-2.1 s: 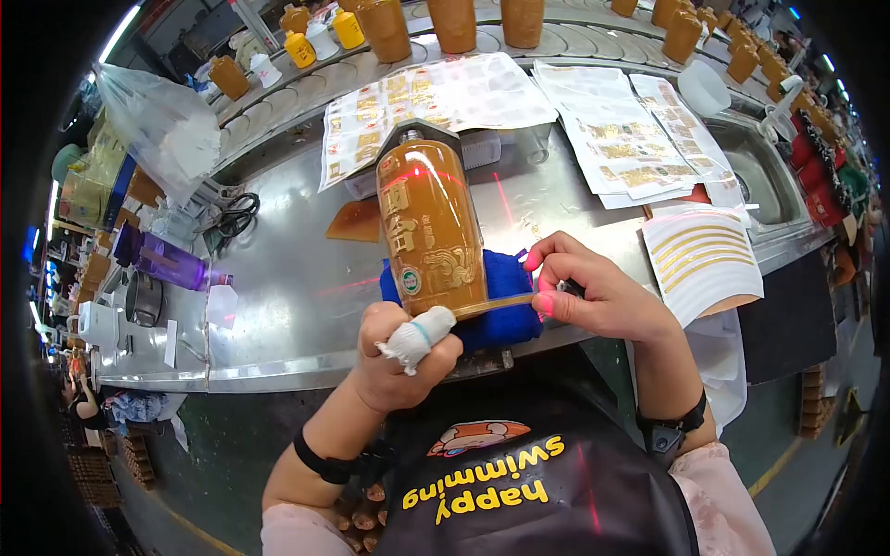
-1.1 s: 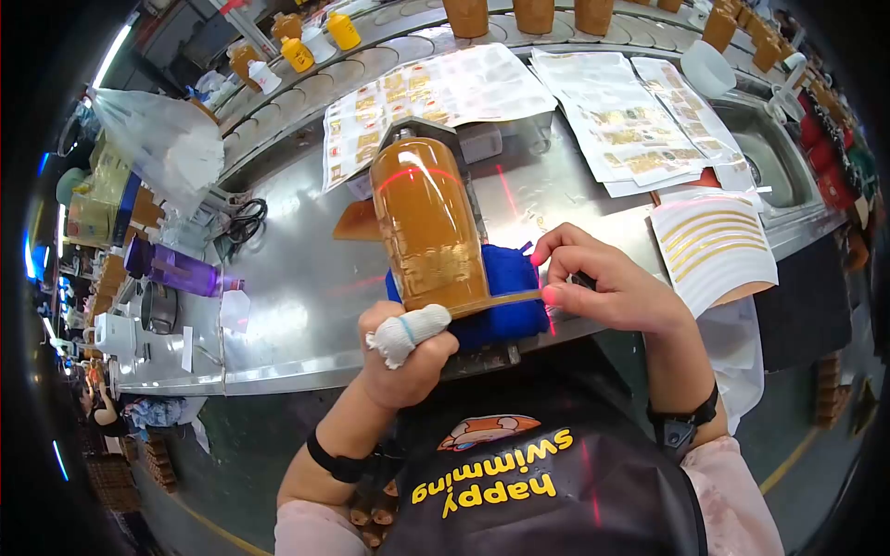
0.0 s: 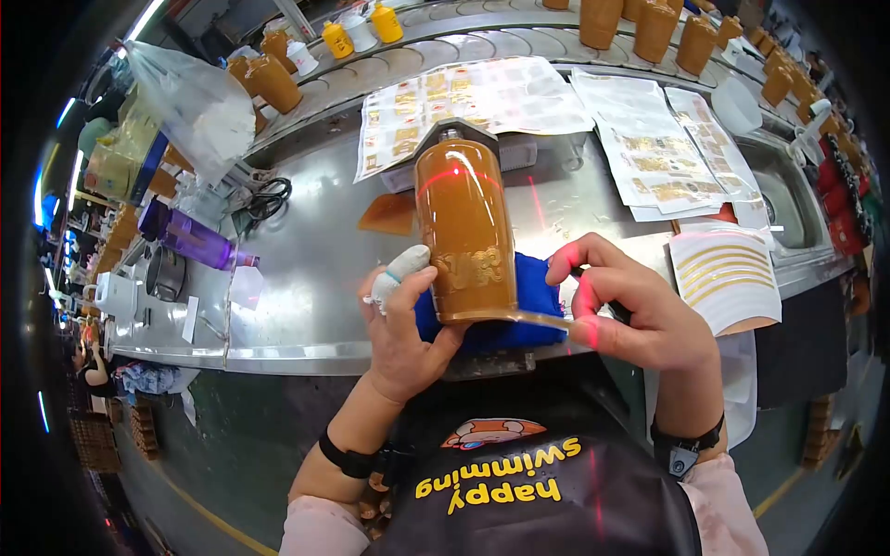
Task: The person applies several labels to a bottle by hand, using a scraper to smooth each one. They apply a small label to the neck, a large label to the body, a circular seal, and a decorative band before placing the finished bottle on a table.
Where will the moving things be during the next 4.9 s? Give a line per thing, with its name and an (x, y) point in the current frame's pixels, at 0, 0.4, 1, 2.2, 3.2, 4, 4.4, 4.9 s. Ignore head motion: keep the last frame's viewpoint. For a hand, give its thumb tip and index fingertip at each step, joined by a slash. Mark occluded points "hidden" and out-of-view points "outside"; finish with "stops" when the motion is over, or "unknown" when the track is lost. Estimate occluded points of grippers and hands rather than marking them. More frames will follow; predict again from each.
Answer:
gold band decal strip: (509, 316) (515, 308) (504, 308) (489, 312) (468, 325) (491, 312) (498, 313) (503, 314)
dark green scraper: (619, 311) (610, 293) (593, 294) hidden hidden hidden hidden hidden
left hand: (463, 314)/(432, 270) (454, 342)/(463, 349) (482, 323)/(461, 291) (474, 318)/(442, 252) (440, 310)/(418, 250) (481, 324)/(422, 252) (455, 340)/(453, 327) (473, 326)/(437, 266)
right hand: (577, 338)/(595, 335) (575, 309)/(588, 307) (556, 312)/(569, 309) (525, 320)/(525, 288) (527, 353)/(540, 346) (541, 312)/(554, 311) (548, 319)/(560, 316) (556, 328)/(565, 320)

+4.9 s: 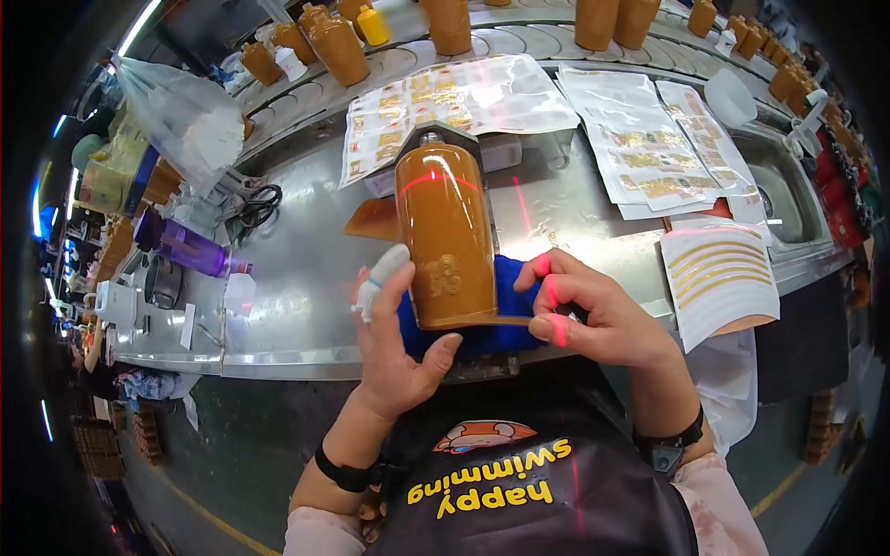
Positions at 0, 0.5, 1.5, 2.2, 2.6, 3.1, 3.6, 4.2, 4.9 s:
gold band decal strip: (480, 320) (467, 320) (466, 320) (458, 318) (462, 319) (463, 317) (448, 323) (466, 317) (457, 320)
left hand: (452, 332)/(412, 273) (459, 326)/(399, 257) (466, 320)/(436, 272) (455, 328)/(405, 273) (436, 312)/(399, 252) (441, 307)/(397, 250) (450, 324)/(411, 249) (446, 324)/(404, 245) (466, 332)/(401, 253)
right hand: (534, 334)/(544, 325) (512, 321)/(529, 313) (504, 325)/(518, 313) (497, 321)/(516, 311) (497, 324)/(520, 316) (498, 320)/(519, 313) (493, 337)/(515, 323) (513, 316)/(532, 310) (507, 330)/(525, 312)

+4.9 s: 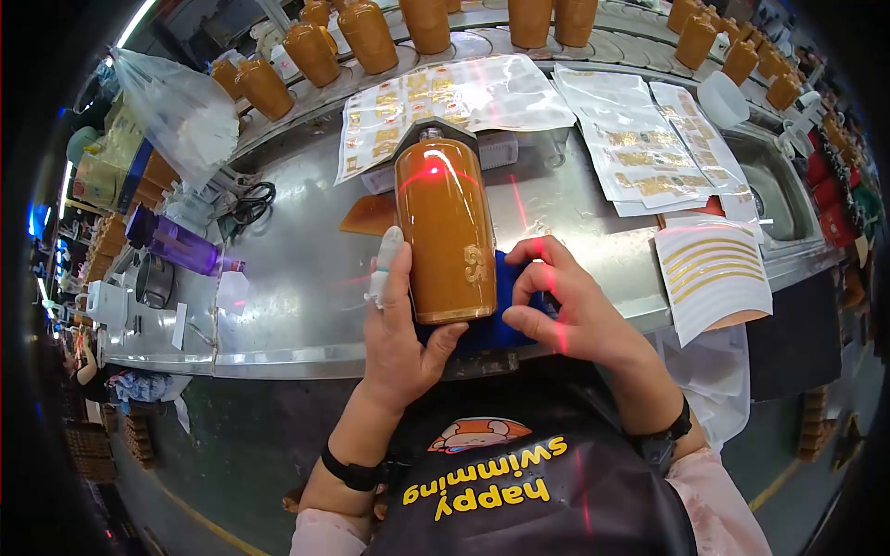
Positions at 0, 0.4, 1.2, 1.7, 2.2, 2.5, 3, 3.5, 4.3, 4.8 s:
dark green scraper: hidden hidden hidden hidden (525, 326) (521, 328) (525, 326) (500, 310) (530, 338) (532, 334)
left hand: (467, 326)/(402, 247) (451, 315)/(396, 237) (449, 303)/(399, 237) (458, 300)/(401, 230) (462, 300)/(397, 229) (462, 301)/(397, 232) (462, 337)/(475, 334) (431, 335)/(436, 334) (457, 331)/(462, 299) (465, 327)/(473, 309)
right hand: (509, 324)/(526, 306) (496, 326)/(511, 302) (498, 323)/(514, 302) (497, 325)/(512, 304) (526, 314)/(507, 280) (522, 317)/(503, 282) (529, 311)/(514, 277) (500, 304)/(506, 274) (525, 330)/(528, 306) (528, 327)/(531, 303)

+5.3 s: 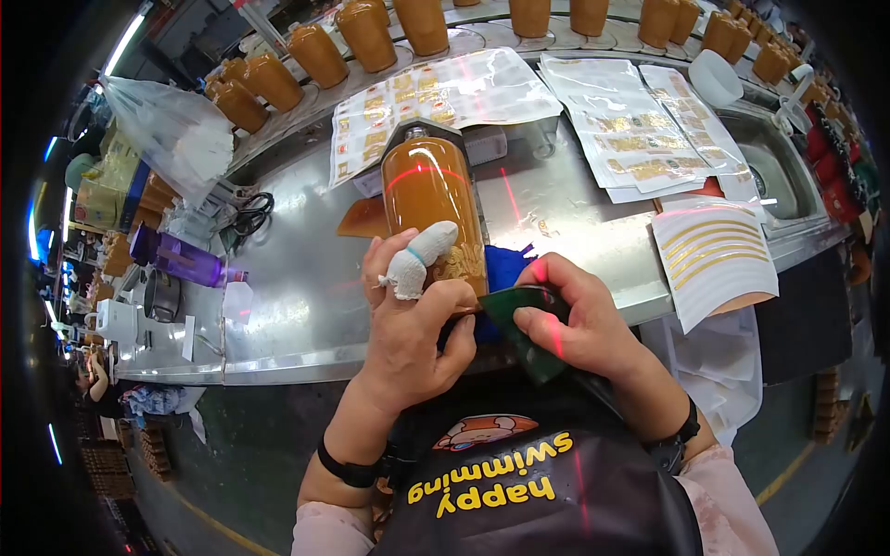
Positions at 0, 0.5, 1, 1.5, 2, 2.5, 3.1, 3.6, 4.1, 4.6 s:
left hand: (461, 321)/(464, 305) (464, 319)/(464, 305) (446, 313)/(438, 294) (440, 311)/(432, 286) (453, 312)/(447, 295) (449, 308)/(466, 291) (441, 309)/(457, 300) (452, 305)/(449, 275) (417, 318)/(406, 293) (468, 341)/(485, 341)
right hand: (520, 319)/(523, 294) (520, 318)/(523, 293) (515, 320)/(516, 295) (512, 316)/(513, 290) (518, 316)/(519, 290) (525, 316)/(524, 290) (521, 317)/(520, 292) (506, 319)/(508, 292) (512, 315)/(513, 290) (518, 293)/(519, 267)

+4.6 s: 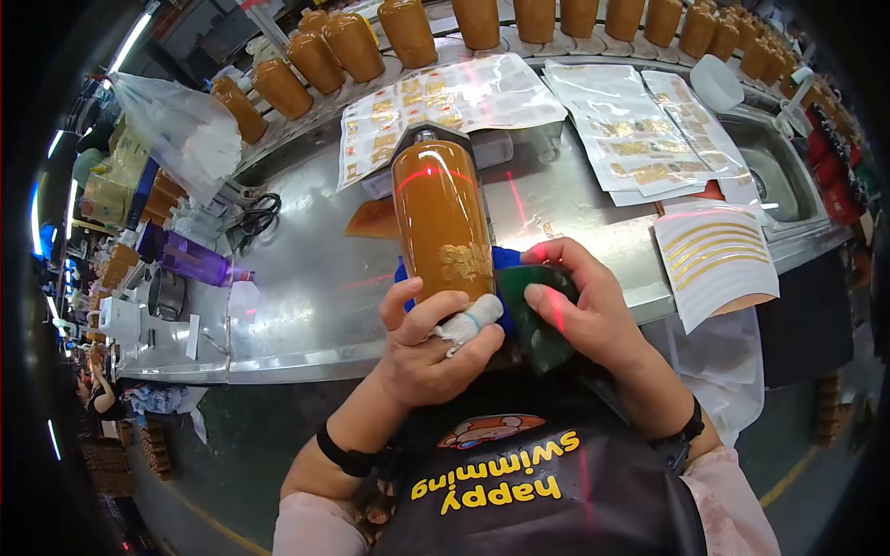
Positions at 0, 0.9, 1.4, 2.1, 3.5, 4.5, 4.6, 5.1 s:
dark green scraper: (537, 314) (502, 299) (503, 299) (507, 301) hidden hidden hidden hidden
gold text decal label: hidden hidden hidden hidden (746, 184) (458, 192) (439, 217) (441, 211)
left hand: (476, 338)/(493, 338) (464, 309)/(413, 246) (457, 321)/(403, 255) (455, 316)/(398, 256) (444, 310)/(385, 249) (471, 317)/(397, 225) (473, 315)/(397, 221) (392, 237)/(380, 193)
right hand: (526, 292)/(526, 266) (486, 281)/(498, 261) (493, 282)/(501, 264) (494, 285)/(503, 266) (750, 182)/(756, 188) (474, 169)/(481, 153) (443, 193)/(448, 171) (428, 194)/(441, 171)

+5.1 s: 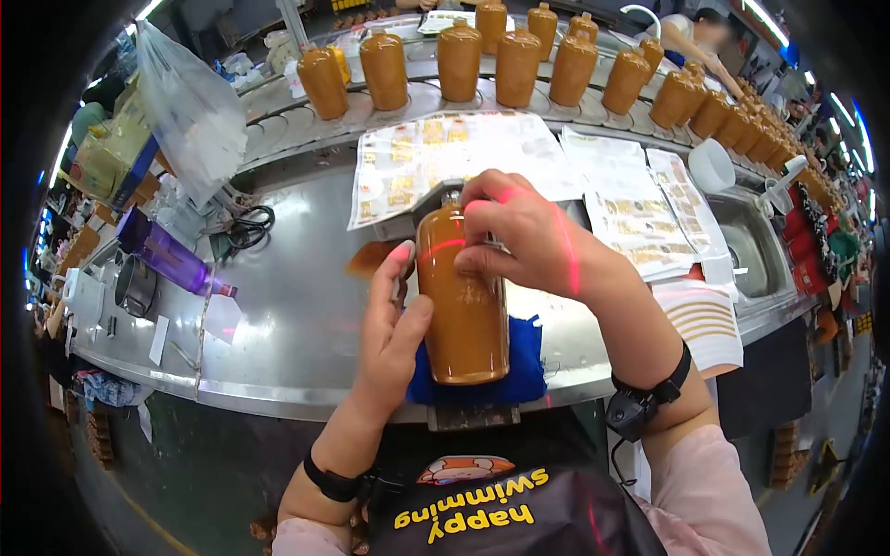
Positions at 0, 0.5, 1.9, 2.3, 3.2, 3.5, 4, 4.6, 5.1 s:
dark green scraper: hidden hidden hidden hidden hidden hidden hidden (541, 323) (504, 356)
gold text decal label: (476, 282) (473, 271) (465, 274) stops
left hand: (427, 302)/(408, 248) (464, 277)/(416, 220) (438, 263)/(411, 225) (455, 263)/(416, 218) (450, 256)/(423, 218) (454, 258)/(423, 218) (442, 245)/(431, 216) (461, 267)/(420, 218) (463, 273)/(418, 220)
right hand: (465, 262)/(482, 243) (486, 262)/(498, 249) (469, 249)/(479, 236) (485, 289)/(474, 247) (478, 315)/(475, 252) (477, 314)/(474, 251) (475, 316)/(476, 250) (539, 301)/(534, 266) (506, 322)/(503, 316)

